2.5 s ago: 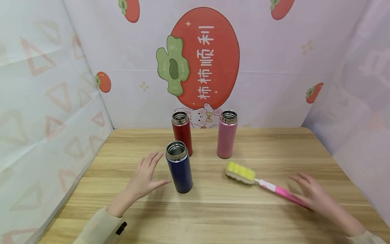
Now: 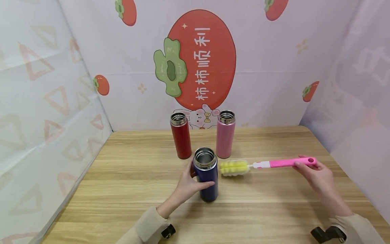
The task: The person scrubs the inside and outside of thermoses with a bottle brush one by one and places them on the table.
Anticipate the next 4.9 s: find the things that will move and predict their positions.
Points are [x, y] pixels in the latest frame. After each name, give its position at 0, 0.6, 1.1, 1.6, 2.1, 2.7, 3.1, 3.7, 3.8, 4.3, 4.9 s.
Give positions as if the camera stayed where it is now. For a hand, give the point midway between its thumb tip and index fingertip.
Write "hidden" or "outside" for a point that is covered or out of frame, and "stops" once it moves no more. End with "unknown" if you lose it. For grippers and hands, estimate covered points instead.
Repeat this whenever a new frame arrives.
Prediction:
pink-handled bottle brush with yellow sponge: [269, 165] [269, 157] [275, 145] [279, 127] [269, 122] [251, 111] [232, 104] [219, 111] [218, 113] [213, 126] [211, 163]
left hand: [206, 167] [213, 173] stops

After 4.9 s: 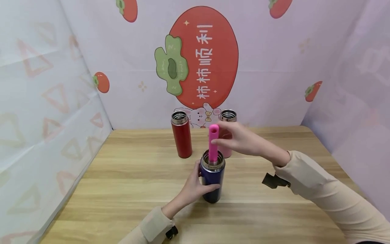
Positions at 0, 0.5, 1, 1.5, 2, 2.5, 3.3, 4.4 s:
blue thermos: [213, 177] [207, 172] [192, 173] [190, 178] [186, 181] [182, 183] [182, 180] [186, 179]
pink-handled bottle brush with yellow sponge: [213, 163] [212, 163] [210, 164] [218, 168] [243, 166] [250, 164] [238, 163] [231, 167]
left hand: [214, 172] [210, 172] [201, 173] [201, 178] [197, 181] [194, 182] [195, 178] [199, 178]
right hand: [210, 140] [223, 141] [238, 152] [256, 156] [288, 149] [298, 147] [283, 149] [273, 155]

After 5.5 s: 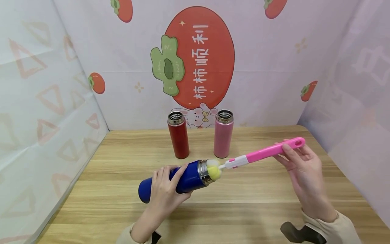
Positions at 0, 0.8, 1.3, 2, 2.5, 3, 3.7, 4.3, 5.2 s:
blue thermos: [176, 182] [185, 183] [183, 183] [180, 185] [180, 186] [181, 185] [188, 185] [184, 185] [181, 186]
pink-handled bottle brush with yellow sponge: [243, 160] [212, 172] [215, 172] [245, 164] [247, 165] [238, 168] [216, 177] [234, 169] [250, 166]
left hand: [190, 180] [198, 182] [197, 182] [194, 183] [193, 185] [196, 184] [202, 185] [198, 184] [194, 185]
right hand: [287, 144] [245, 161] [254, 159] [287, 148] [289, 148] [276, 153] [250, 165] [277, 153] [294, 150]

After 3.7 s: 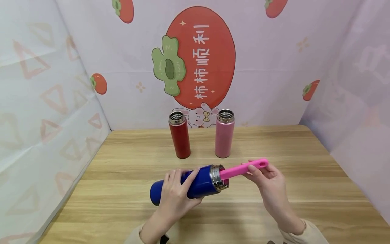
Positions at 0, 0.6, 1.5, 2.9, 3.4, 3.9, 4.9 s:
blue thermos: [189, 184] [185, 185] [182, 186] [176, 185] [176, 183] [170, 182] [176, 183]
pink-handled bottle brush with yellow sponge: [216, 176] [234, 169] [250, 166] [262, 162] [265, 160] [276, 150] [257, 145]
left hand: [203, 184] [199, 184] [195, 185] [189, 185] [189, 183] [182, 181] [189, 182]
right hand: [250, 164] [277, 152] [295, 150] [308, 146] [312, 146] [325, 139] [303, 136]

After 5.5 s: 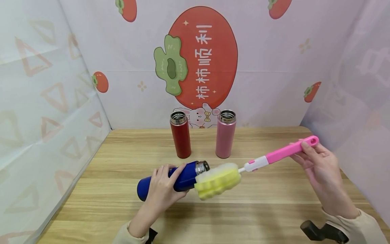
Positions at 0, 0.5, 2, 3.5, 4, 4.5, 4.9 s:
blue thermos: [174, 180] [173, 180] [178, 187] [186, 178] [190, 174] [193, 175] [193, 173]
pink-handled bottle brush with yellow sponge: [260, 163] [262, 166] [261, 149] [270, 147] [263, 142] [252, 129] [247, 140]
left hand: [188, 180] [186, 179] [192, 186] [179, 162] [180, 154] [185, 153] [184, 151]
right hand: [305, 142] [304, 143] [306, 137] [317, 136] [309, 128] [295, 115] [286, 123]

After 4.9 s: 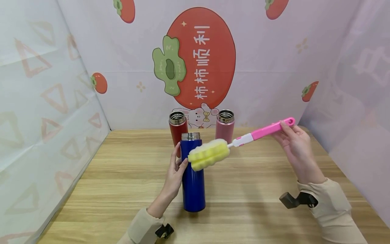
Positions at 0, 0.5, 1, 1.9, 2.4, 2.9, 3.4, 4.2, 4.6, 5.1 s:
pink-handled bottle brush with yellow sponge: [245, 139] [239, 161] [237, 167] [242, 132] [246, 127] [246, 129] [243, 144] [241, 166] [241, 169] [243, 146]
right hand: [283, 122] [271, 137] [265, 140] [282, 116] [287, 116] [287, 117] [278, 126] [270, 140] [269, 139] [279, 125]

